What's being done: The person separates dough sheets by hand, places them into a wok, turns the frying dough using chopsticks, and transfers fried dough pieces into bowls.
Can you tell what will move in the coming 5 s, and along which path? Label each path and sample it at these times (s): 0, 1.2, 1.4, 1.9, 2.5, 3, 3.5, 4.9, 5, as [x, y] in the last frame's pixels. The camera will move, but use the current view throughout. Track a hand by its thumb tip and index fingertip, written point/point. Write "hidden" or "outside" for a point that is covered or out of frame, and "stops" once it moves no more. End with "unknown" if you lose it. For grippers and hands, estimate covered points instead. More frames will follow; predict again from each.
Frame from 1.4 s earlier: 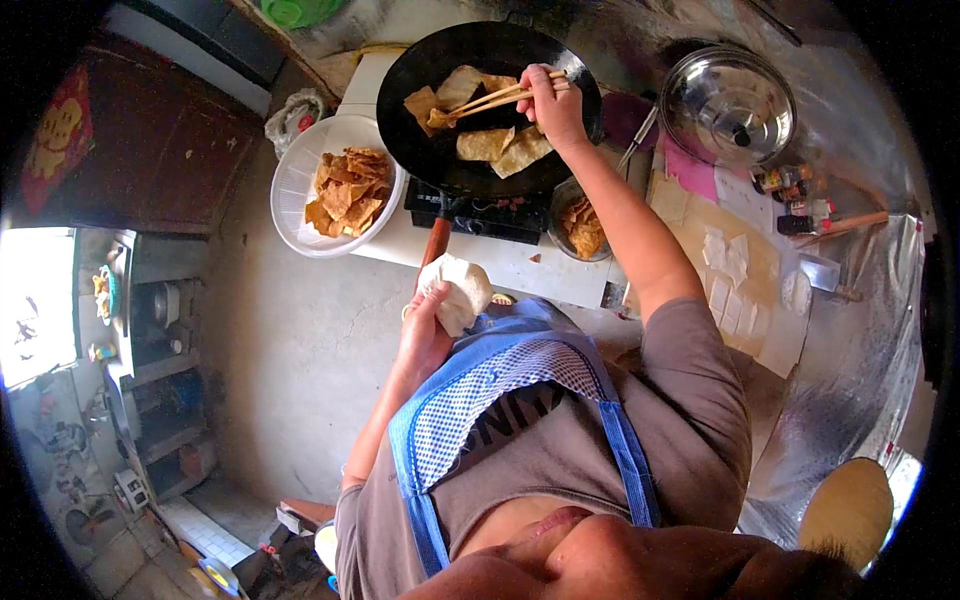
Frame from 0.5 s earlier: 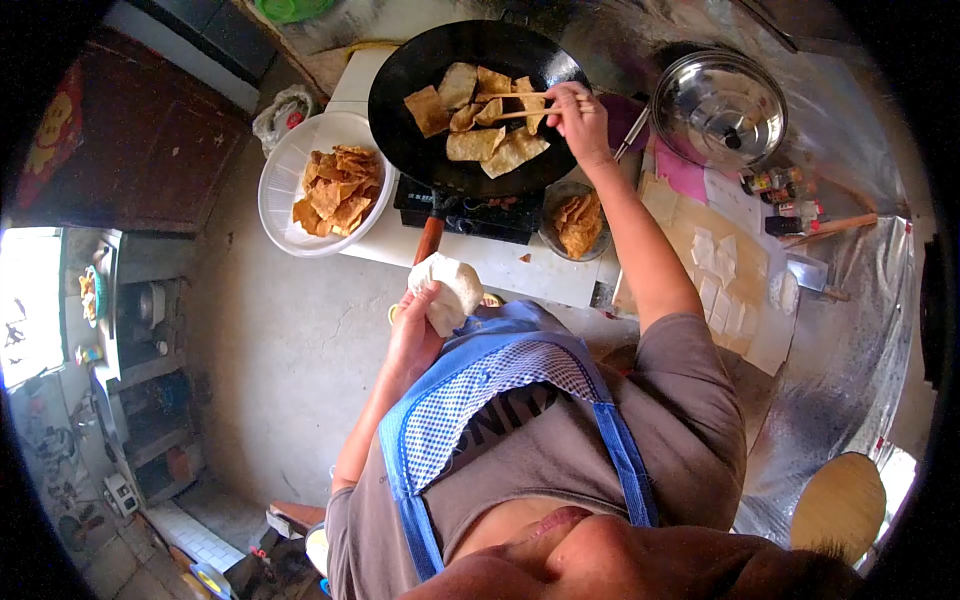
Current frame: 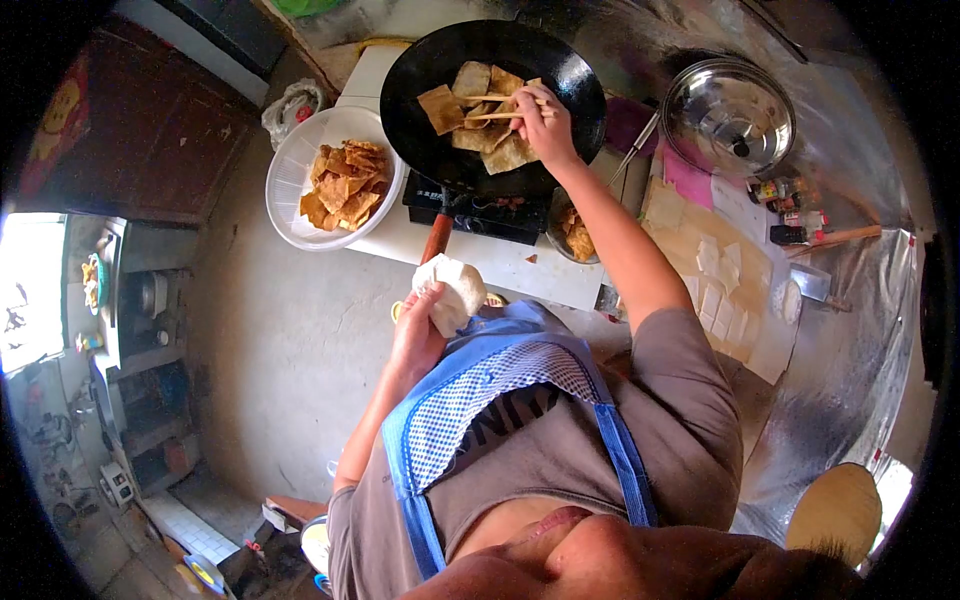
wooden chopsticks: [504, 106] [510, 92] [527, 82] [586, 146] [555, 160] [594, 158] [612, 155] [586, 144] [584, 144]
stack of raw dough sheets: [450, 292] [456, 291] [455, 292] [465, 289] stops
rectangular fried dough piece: [475, 138] [475, 138] [475, 138] [475, 138] [475, 138] [475, 138] [475, 138] [509, 139] [511, 119]
pale fried dough piece: [509, 154] [509, 154] [509, 154] [529, 160] [526, 160] [519, 158] [539, 144] [532, 152] [532, 152]
curled fried dough piece: [478, 115] [511, 117] [511, 117] [511, 117] [511, 117] [511, 117] [511, 117] hidden hidden
left hand: [435, 283]/[446, 271] [444, 282]/[452, 270] [442, 283]/[451, 269] [452, 280]/[459, 265] [464, 280]/[472, 266] [462, 282]/[468, 267] stops
right hand: [521, 96]/[512, 100] [517, 83]/[511, 84] [547, 78]/[539, 80] [603, 129]/[590, 137] [578, 151]/[566, 154] [633, 153]/[618, 159] [664, 157]/[643, 160] [639, 142]/[618, 150] [634, 146]/[615, 156]

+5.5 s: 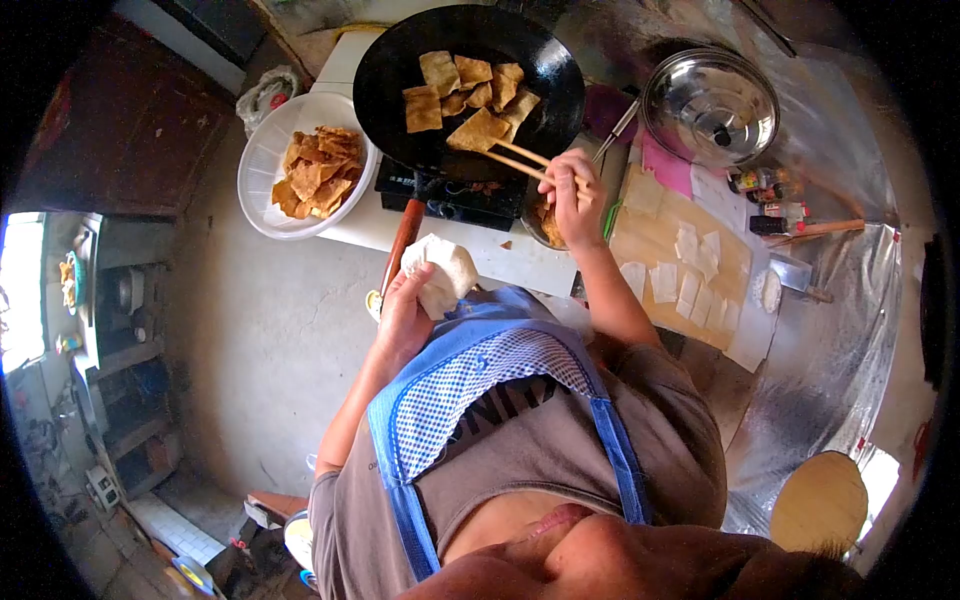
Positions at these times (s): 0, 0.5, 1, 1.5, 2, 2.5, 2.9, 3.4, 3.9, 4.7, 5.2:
wooden chopsticks: [528, 163] [552, 135] [556, 154] [567, 192] [595, 192] [613, 231] [591, 226] [592, 201] [589, 201] [612, 222] [681, 207]
stack of raw dough sheets: [441, 273] [442, 270] [441, 271] [450, 272] [467, 272] [479, 270] [482, 279] [477, 280] [474, 273] [483, 265] [472, 267]
bunch of fried dough pieces: [550, 222] [550, 222] [550, 222] [550, 222] [550, 222] [550, 222] [566, 208] [557, 205] [555, 205] [565, 208] [622, 154]
pale fried dough piece: [518, 111] [516, 115] [507, 128] stops
left hand: [426, 265]/[436, 250] [429, 261]/[438, 248] [427, 263]/[438, 249] [440, 264]/[446, 245] [457, 264]/[461, 248] [471, 261]/[475, 248] [473, 268]/[477, 255] [469, 271]/[472, 257] [465, 264]/[470, 251] [474, 253]/[480, 242] [461, 258]/[473, 250]
right hand: [557, 166]/[547, 169] [579, 129]/[567, 135] [594, 158]/[579, 163] [612, 202]/[598, 211] [645, 211]/[625, 212] [619, 264]/[617, 256] [603, 255]/[599, 246] [601, 208]/[597, 204] [594, 207]/[594, 201] [619, 229]/[620, 228] [726, 255]/[707, 236]

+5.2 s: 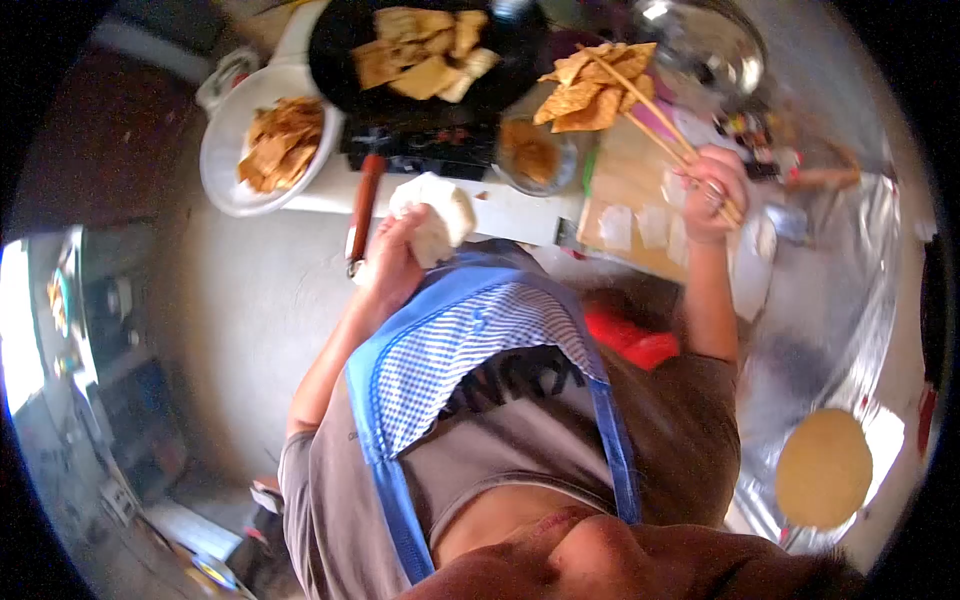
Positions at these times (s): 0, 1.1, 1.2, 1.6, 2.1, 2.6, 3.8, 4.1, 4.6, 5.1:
wooden chopsticks: [660, 132] [197, 135] [222, 93] [592, 126] [572, 183] [609, 149] [540, 171] [568, 164] [596, 180] [638, 168]
stack of raw dough sheets: [434, 216] [273, 268] [288, 255] [368, 216] [432, 212] [433, 211] [424, 211] stops
bunch of fried dough pieces: [594, 87] [244, 137] stops
small clump of fried dough: [531, 153] [531, 153] [531, 153] [531, 153] [537, 144] [540, 133] [532, 137] [553, 135] [566, 142] [597, 106]
left hand: [421, 207]/[434, 198] [258, 268]/[271, 250] [270, 254]/[284, 237] [350, 212]/[364, 198] [418, 198]/[425, 186] [423, 201]/[429, 188] [412, 198]/[417, 186] [413, 197]/[417, 184] [414, 196]/[415, 179] [412, 191]/[426, 184]
right hand: [717, 183]/[694, 164] [199, 130]/[204, 126] [242, 69]/[247, 83] [670, 145]/[649, 149] [586, 195]/[582, 196] [644, 157]/[630, 161] [539, 184]/[540, 181] [583, 180]/[575, 182] [627, 191]/[612, 191] [684, 213]/[670, 211]

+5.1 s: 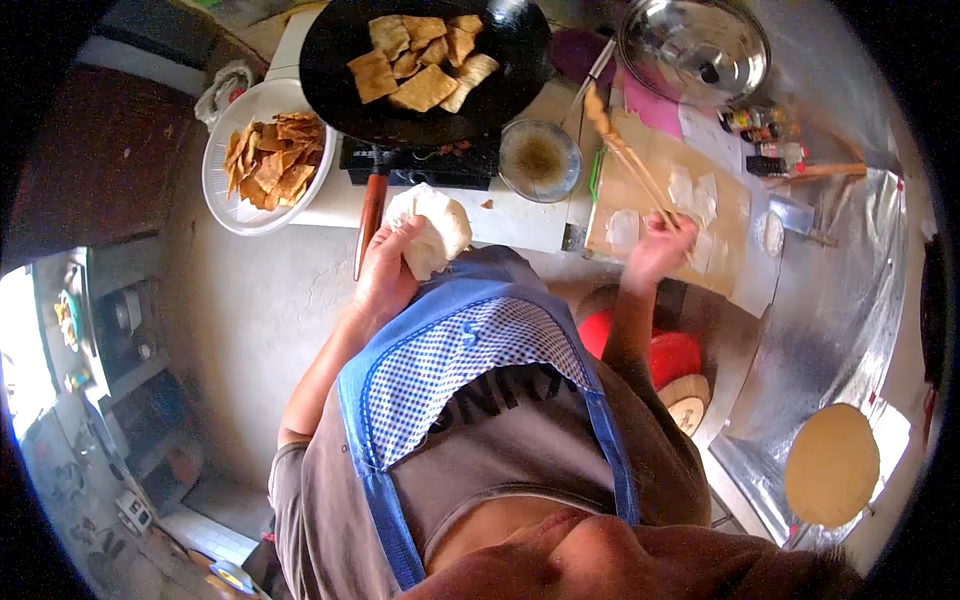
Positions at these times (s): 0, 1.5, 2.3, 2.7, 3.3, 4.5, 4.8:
wooden chopsticks: [642, 177] [443, 49] [488, 26] outside [454, 29] [578, 84] [582, 105]
stack of raw dough sheets: [429, 228] [334, 241] [341, 238] [345, 237] [341, 239] [387, 247] [403, 246]
golden fried dough piece: hidden [434, 23] [436, 23] outside [409, 23] [491, 53] [504, 75]
left hand: [414, 216]/[428, 207] [318, 240]/[330, 222] [326, 235]/[338, 220] [327, 232]/[341, 216] [324, 235]/[339, 220] [368, 240]/[381, 222] [388, 240]/[398, 217]
right hand: [690, 222]/[675, 220] [454, 44]/[452, 45] [517, 21]/[509, 30] outside/[515, 9] [467, 37]/[467, 34] [647, 92]/[631, 99] [655, 114]/[635, 118]

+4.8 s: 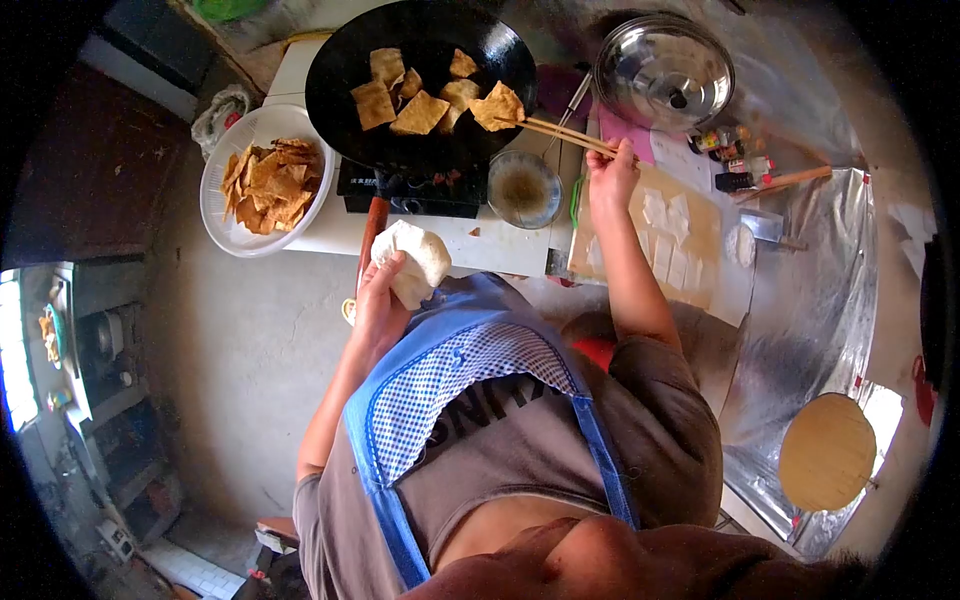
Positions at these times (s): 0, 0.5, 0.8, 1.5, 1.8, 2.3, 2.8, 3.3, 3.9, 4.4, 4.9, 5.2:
wooden chopsticks: [567, 135] [572, 143] [570, 142] [599, 149] [601, 208] [593, 175] [507, 80] [466, 63] [457, 70] [512, 51] [532, 117] [540, 124]
stack of raw dough sheets: [411, 261] [419, 264] [424, 264] [441, 261] [441, 259] [438, 257] [416, 265] [400, 270] [401, 274] [400, 275] [403, 273] [413, 270]
golden fried dough piece: [497, 108] [498, 113] [497, 113] [525, 103] [542, 182] [517, 196] stops
curled fried dough piece: [408, 84] [408, 84] [408, 84] [408, 84] [408, 84] [408, 84] [408, 84] [403, 87] [405, 86] [433, 59] [466, 117] [471, 118]
left hand: [399, 254]/[406, 235] [407, 255]/[415, 239] [412, 256]/[419, 240] [429, 253]/[439, 241] [430, 249]/[437, 236] [426, 252]/[433, 240] [404, 261]/[408, 241] [385, 264]/[390, 247] [387, 268]/[391, 251] [389, 271]/[391, 250] [390, 269]/[392, 247] [401, 265]/[407, 247]
right hand: [631, 140]/[614, 145] [627, 147]/[612, 152] [633, 148]/[616, 152] [656, 167]/[642, 170] [648, 212]/[634, 217] [660, 193]/[643, 195] [535, 70]/[524, 75] [507, 41]/[494, 52] [489, 45]/[480, 56] [560, 37]/[545, 48] [585, 107]/[570, 122] [595, 117]/[580, 134]

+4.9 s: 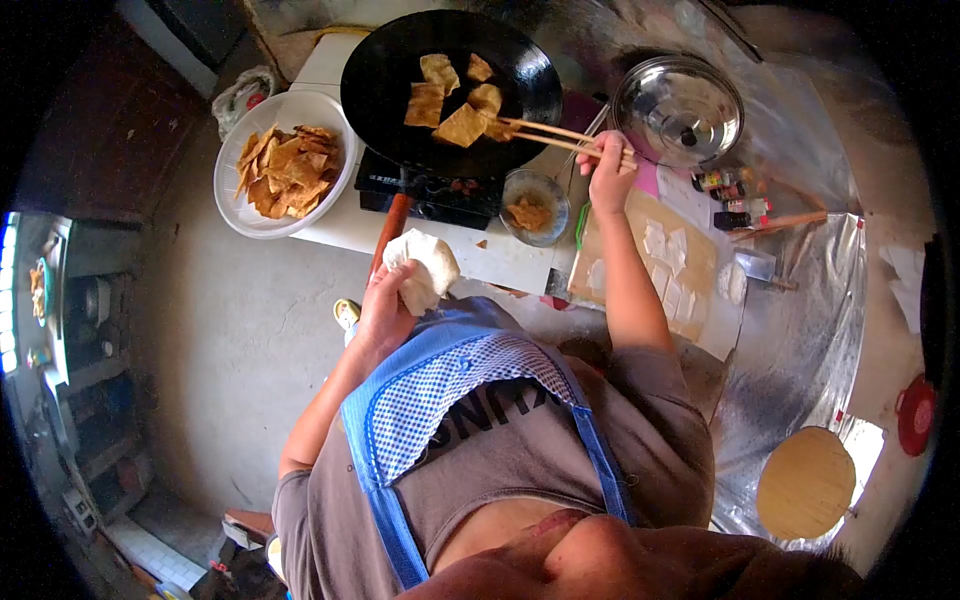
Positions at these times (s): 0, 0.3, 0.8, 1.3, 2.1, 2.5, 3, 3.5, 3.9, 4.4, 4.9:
wooden chopsticks: [561, 138] [568, 145] [577, 159] [605, 221] [605, 204] [517, 183] [423, 188] [392, 158] [462, 146] [455, 137] [426, 148]
stack of raw dough sheets: [422, 268] [432, 267] [448, 264] [474, 251] [482, 228] [412, 210] [337, 215] [340, 206] [361, 193] [398, 175] [376, 168]
single raw dough sheet: hidden hidden hidden hidden hidden hidden hidden [358, 187] [416, 135] [405, 129] [378, 155]
curled fried dough piece: [499, 129] [506, 130] [514, 142] [560, 204] [559, 203] hidden hidden hidden hidden hidden hidden
left hand: [411, 263]/[413, 243] [423, 260]/[429, 245] [438, 258]/[445, 246] [469, 246]/[471, 233] [473, 230]/[478, 214] [406, 219]/[416, 194] [330, 225]/[348, 200] [324, 214]/[349, 186] [340, 194]/[363, 168] [368, 161]/[405, 146] [374, 172]/[383, 149]
right hand: [611, 134]/[595, 147] [619, 145]/[603, 159] [627, 157]/[609, 169] [644, 223]/[630, 231] [647, 219]/[636, 227] [435, 232]/[441, 208] [356, 223]/[344, 196] [362, 164]/[360, 155] [429, 109]/[431, 105] [416, 110]/[418, 105] [396, 152]/[399, 128]

